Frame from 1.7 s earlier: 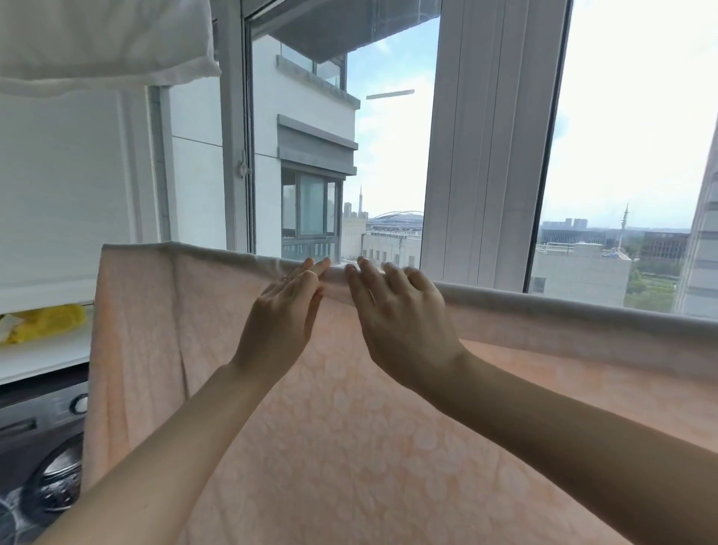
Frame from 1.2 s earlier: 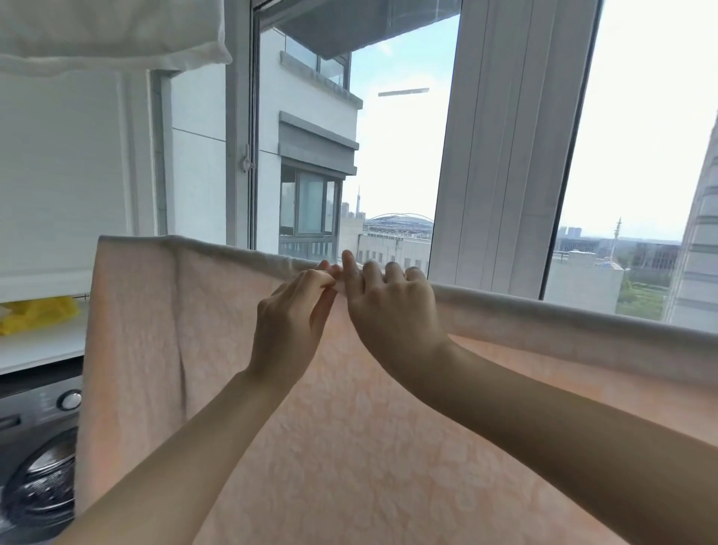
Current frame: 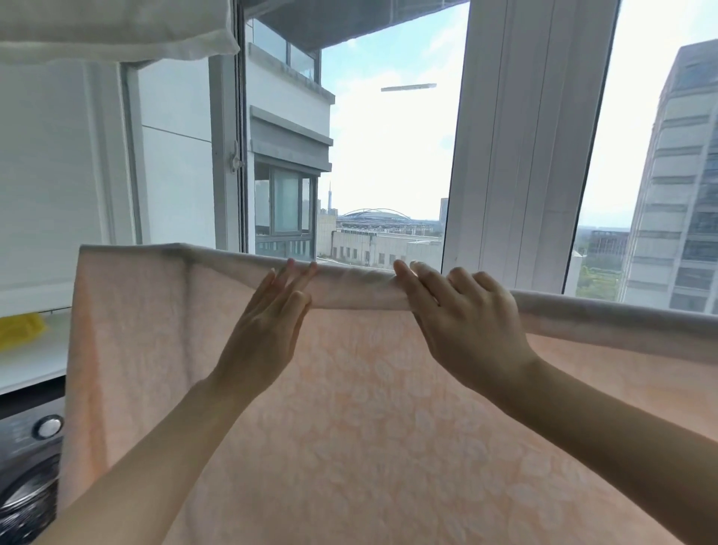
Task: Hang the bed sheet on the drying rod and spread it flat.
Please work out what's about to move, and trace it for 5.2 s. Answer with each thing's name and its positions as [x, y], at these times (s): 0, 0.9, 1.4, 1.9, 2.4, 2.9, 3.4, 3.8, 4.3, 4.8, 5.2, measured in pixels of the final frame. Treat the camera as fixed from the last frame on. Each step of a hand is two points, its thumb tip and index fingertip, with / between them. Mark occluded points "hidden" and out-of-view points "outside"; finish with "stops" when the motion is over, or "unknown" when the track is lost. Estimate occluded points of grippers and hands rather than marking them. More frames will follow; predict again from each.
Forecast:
peach patterned bed sheet: [365, 416] [332, 413] [315, 409] [316, 403] [311, 408] [299, 416] [296, 397] [288, 380] [278, 371] [252, 372] [244, 373]
left hand: [307, 312]/[309, 312] [304, 291]/[298, 293] [291, 290]/[284, 289] [252, 270]/[251, 257] [238, 298]/[247, 285] [228, 282]/[222, 286] [231, 283]/[228, 287] [235, 280]/[232, 280] [200, 271]/[212, 260] [187, 248]/[195, 251] [174, 277]/[186, 269]
right hand: [425, 299]/[410, 259] [363, 322]/[348, 268] [344, 314]/[325, 267] [350, 304]/[326, 262] [359, 306]/[331, 262] [345, 312]/[316, 267] [317, 313]/[295, 264] [260, 288]/[249, 247] [262, 278]/[258, 249] [261, 280]/[255, 248] [252, 280]/[246, 249]

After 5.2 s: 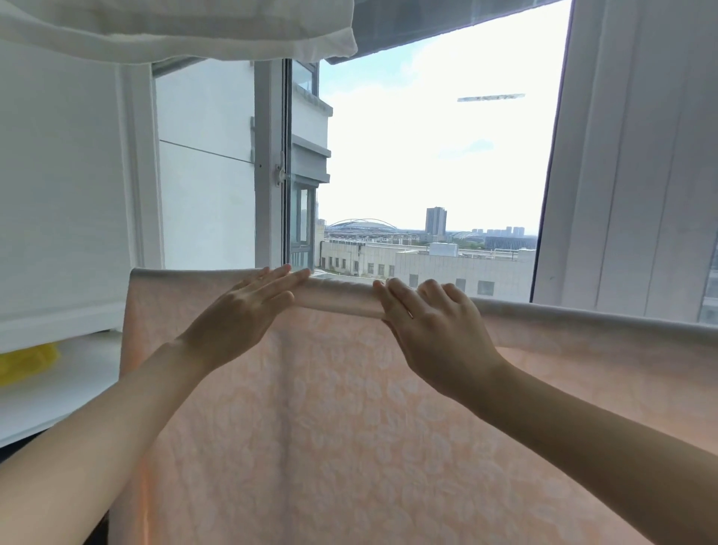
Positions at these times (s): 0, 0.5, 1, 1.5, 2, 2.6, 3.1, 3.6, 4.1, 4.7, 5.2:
peach patterned bed sheet: [393, 427] [383, 432] [358, 427] [340, 422] [330, 420] [337, 402] [317, 385] [284, 397] [283, 388] [281, 386] [263, 385]
left hand: [283, 309]/[298, 300] [278, 300]/[284, 289] [283, 294]/[280, 289] [277, 300]/[278, 282] [285, 296]/[281, 285] [245, 279]/[251, 277] [235, 245]/[228, 247] [197, 303]/[198, 288] [218, 287]/[217, 283] [210, 286]/[208, 287] [211, 293]/[207, 283]
right hand: [394, 314]/[387, 278] [379, 328]/[371, 291] [341, 325]/[328, 278] [346, 314]/[328, 275] [302, 307]/[297, 265] [319, 306]/[303, 268] [315, 295]/[298, 259] [277, 300]/[272, 274] [294, 310]/[285, 289] [257, 309]/[252, 260] [221, 298]/[215, 252]

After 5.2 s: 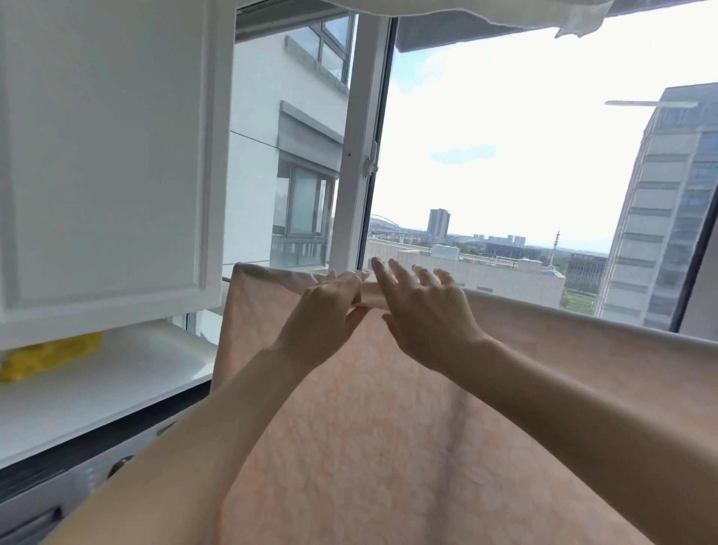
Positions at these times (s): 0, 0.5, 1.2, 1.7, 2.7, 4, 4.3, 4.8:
peach patterned bed sheet: [449, 425] [434, 421] [437, 412] [421, 408] [382, 392] [337, 388] stops
left hand: [369, 304]/[363, 292] [332, 290]/[338, 287] [308, 254]/[307, 263] [275, 291]/[281, 293] [274, 292]/[279, 282] [233, 280]/[239, 283] [245, 305]/[228, 320] [230, 301]/[226, 320]
right hand: [382, 311]/[379, 256] [412, 326]/[375, 282] [408, 323]/[383, 280] [395, 320]/[380, 282] [305, 296]/[306, 260] [304, 299]/[296, 270] [297, 295]/[299, 269] [302, 260]/[299, 271]

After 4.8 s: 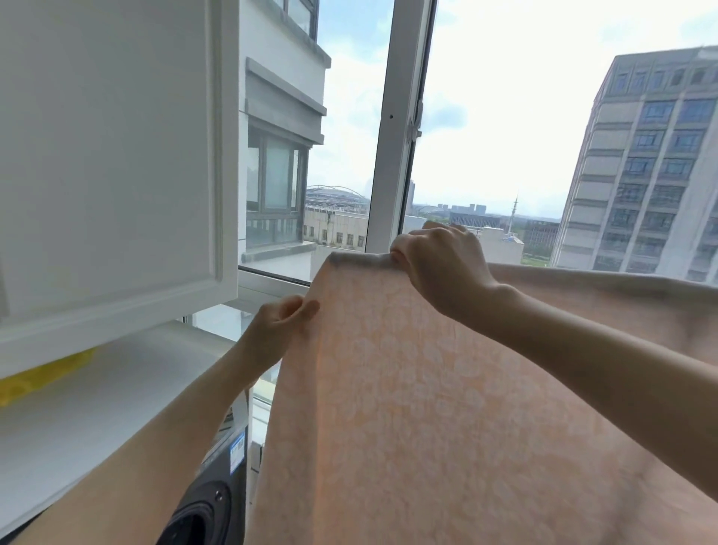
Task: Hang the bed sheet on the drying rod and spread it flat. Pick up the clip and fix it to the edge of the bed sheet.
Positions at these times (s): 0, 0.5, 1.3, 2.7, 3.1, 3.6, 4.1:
peach patterned bed sheet: [482, 407] [472, 408] [366, 413] hidden hidden hidden hidden
left hand: [318, 303]/[316, 326] [302, 346]/[297, 350] outside outside outside outside outside
right hand: [408, 248]/[405, 262] [368, 258]/[366, 257] [215, 437]/[220, 442] outside outside outside outside

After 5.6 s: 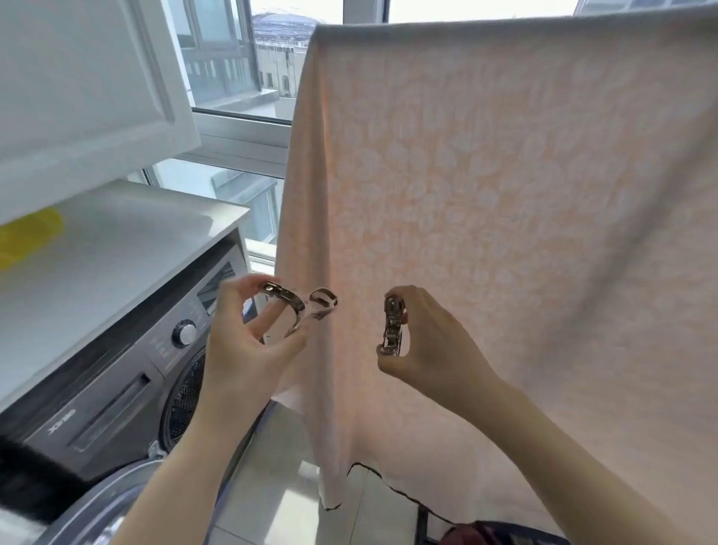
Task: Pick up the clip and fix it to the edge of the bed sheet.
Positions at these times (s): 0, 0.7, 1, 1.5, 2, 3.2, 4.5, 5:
peach patterned bed sheet: [505, 264] [505, 264] [530, 243] [534, 234] [550, 235] [604, 271] outside outside
metal spring clip: [301, 305] [397, 117] [431, 1] outside outside outside hidden hidden
metal spring clip: [392, 326] [481, 129] [500, 118] [510, 121] [515, 123] outside outside outside
left hand: [316, 328]/[281, 282] [417, 149]/[387, 64] [452, 32]/outside outside outside [657, 54]/[704, 4] outside outside
right hand: [377, 350]/[384, 305] [451, 158]/[502, 113] [473, 127]/[517, 92] [481, 127]/[521, 88] [483, 132]/[522, 82] [673, 196]/outside outside outside

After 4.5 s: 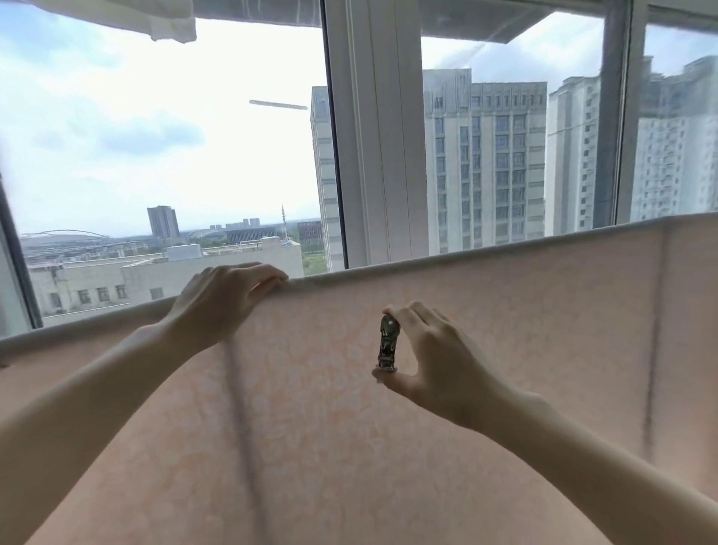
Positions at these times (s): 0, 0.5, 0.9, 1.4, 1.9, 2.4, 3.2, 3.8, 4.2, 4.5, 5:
peach patterned bed sheet: [370, 410] [404, 388] [411, 379] [464, 369] [524, 348] [561, 336] [601, 308] [621, 303] [643, 293] [658, 292] [664, 295]
metal spring clip: [387, 343] [423, 329] [448, 324] [529, 324] [630, 309] [677, 297] [713, 257] outside outside outside outside
left hand: [279, 281]/[287, 275] [365, 277]/[373, 255] [374, 275]/[394, 253] [439, 268]/[455, 246] [480, 261]/[505, 238] [528, 253]/[546, 232] [607, 233]/[619, 220] [630, 231]/[641, 218] [661, 227]/[657, 216] [688, 218]/[669, 219] [688, 218]/[676, 222]
right hand: [368, 368]/[381, 305] [403, 349]/[414, 291] [429, 341]/[443, 289] [512, 342]/[521, 290] [618, 331]/[620, 278] [663, 317]/[669, 272] [700, 275]/[712, 239] [717, 257]/outside outside outside outside

